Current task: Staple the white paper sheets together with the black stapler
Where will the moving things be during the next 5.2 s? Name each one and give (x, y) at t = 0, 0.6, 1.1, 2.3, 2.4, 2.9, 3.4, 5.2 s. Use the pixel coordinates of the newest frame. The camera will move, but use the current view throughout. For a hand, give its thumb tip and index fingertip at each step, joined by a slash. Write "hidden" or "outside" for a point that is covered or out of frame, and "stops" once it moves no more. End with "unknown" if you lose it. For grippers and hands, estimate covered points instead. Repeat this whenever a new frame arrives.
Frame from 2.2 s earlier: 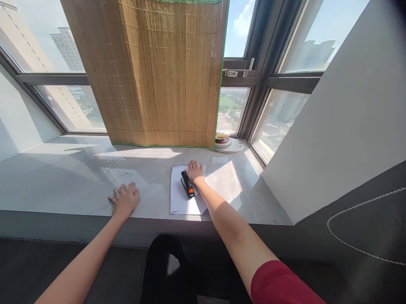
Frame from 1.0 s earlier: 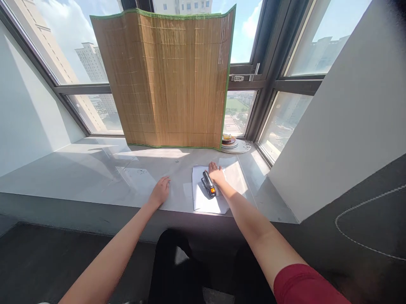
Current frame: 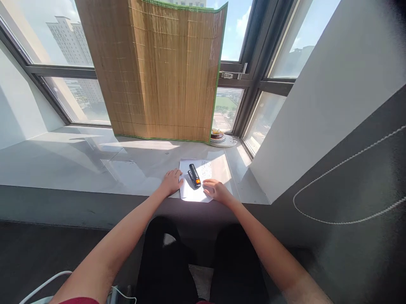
left hand: (182, 179)/(183, 176) (182, 179)/(183, 176) (182, 178)/(182, 176) (182, 178)/(182, 176) (182, 179)/(182, 176) (182, 179)/(183, 176) (182, 178)/(183, 176) (171, 169)/(179, 164)
right hand: (205, 190)/(201, 186) (205, 182)/(204, 174) (205, 186)/(206, 182) (210, 174)/(208, 185) (211, 173)/(208, 184) (210, 174)/(207, 184) (212, 171)/(210, 182) (213, 168)/(212, 181)

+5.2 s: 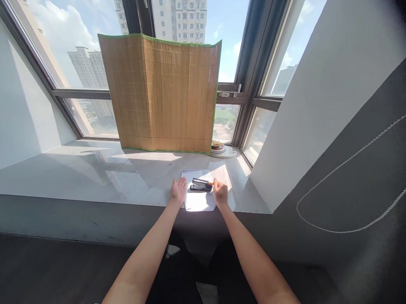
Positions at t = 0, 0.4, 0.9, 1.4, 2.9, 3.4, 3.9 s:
black stapler: (202, 185) (200, 186) (191, 186) (203, 181) (204, 186) stops
small strip of staples: hidden hidden hidden (178, 186) (219, 166) stops
left hand: (174, 179)/(182, 175) (171, 180)/(181, 175) (169, 182)/(179, 176) (171, 182)/(179, 176) (181, 179)/(183, 181) (183, 178)/(183, 181) (178, 182)/(183, 188)
right hand: (214, 178)/(213, 191) (208, 180)/(208, 184) (196, 188)/(191, 188) (204, 183)/(205, 183) (221, 169)/(219, 166) (238, 181)/(233, 179) (235, 188)/(234, 183)

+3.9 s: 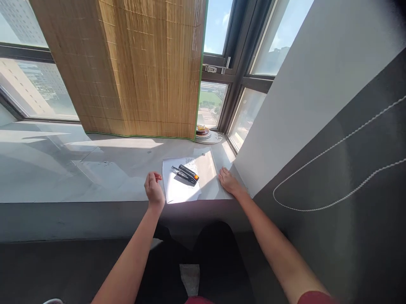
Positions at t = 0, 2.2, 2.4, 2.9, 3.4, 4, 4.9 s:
right hand: (219, 174)/(218, 170) (207, 259)/(204, 268) (201, 235)/(201, 243) (184, 174)/(184, 169) (185, 176)/(184, 172) (185, 176)/(184, 174) (185, 179)/(183, 176)

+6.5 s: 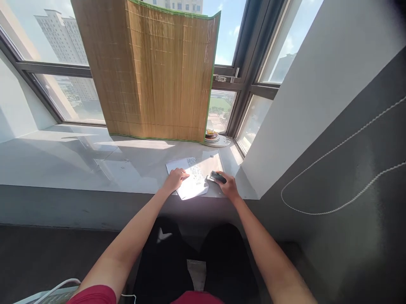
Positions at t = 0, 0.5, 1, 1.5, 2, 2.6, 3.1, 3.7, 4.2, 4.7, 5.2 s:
black stapler: (216, 177) (213, 177) (216, 177) (214, 177) (210, 179) (210, 179) (210, 179) (214, 178) (216, 176) (216, 175) (194, 166)
left hand: (185, 177)/(188, 178) (200, 188)/(203, 180) (202, 191)/(208, 185) (203, 192)/(210, 186) (203, 192)/(208, 187) (204, 193)/(208, 189) (205, 193)/(210, 188) (204, 192)/(210, 188) (203, 191)/(207, 184) (164, 172)/(162, 167) (157, 174)/(152, 169)
right hand: (214, 178)/(213, 172) (213, 179)/(210, 173) (217, 177)/(213, 171) (216, 178)/(211, 171) (212, 181)/(205, 174) (213, 181)/(206, 175) (213, 181)/(206, 176) (216, 180)/(210, 173) (220, 177)/(220, 169) (221, 178)/(219, 170) (196, 168)/(196, 161)

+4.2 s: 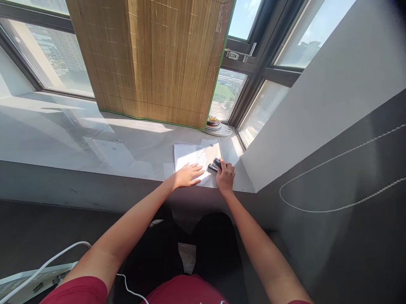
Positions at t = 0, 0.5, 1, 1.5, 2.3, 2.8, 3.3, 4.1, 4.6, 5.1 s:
black stapler: (215, 166) (215, 165) (193, 153) (207, 158) (206, 161) (170, 156) (180, 158) (195, 159) stops
white paper sheets: (192, 164) (192, 164) (190, 164) (201, 168) (200, 166) (165, 165) (176, 168) (191, 166) stops
left hand: (200, 181)/(205, 173) (160, 158)/(158, 152) (152, 158)/(147, 152) (152, 158)/(147, 153) (151, 159)/(146, 153) (148, 157)/(146, 154) (146, 158)/(146, 154) (174, 169)/(178, 165) stops
right hand: (219, 167)/(219, 159) (220, 168)/(219, 160) (195, 156)/(195, 149) (207, 158)/(211, 155) (207, 151)/(206, 147) (172, 145)/(172, 139) (186, 149)/(187, 143) (201, 151)/(199, 149) (195, 167)/(195, 162) (204, 160)/(202, 158)

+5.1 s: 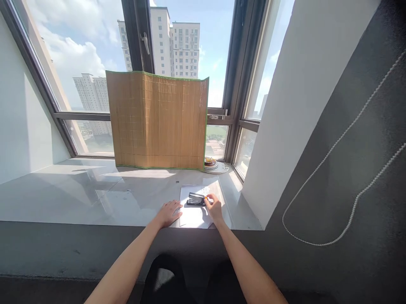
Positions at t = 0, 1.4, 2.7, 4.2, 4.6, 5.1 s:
left hand: (180, 212)/(183, 208) (163, 198)/(170, 194) (163, 199)/(172, 192) (170, 195)/(176, 196) (179, 191)/(178, 192) (180, 183)/(179, 186)
right hand: (206, 199)/(205, 197) (208, 194)/(210, 196) (201, 200)/(203, 199) (218, 186)/(217, 183) (220, 196)/(219, 196) (220, 195)/(220, 198)

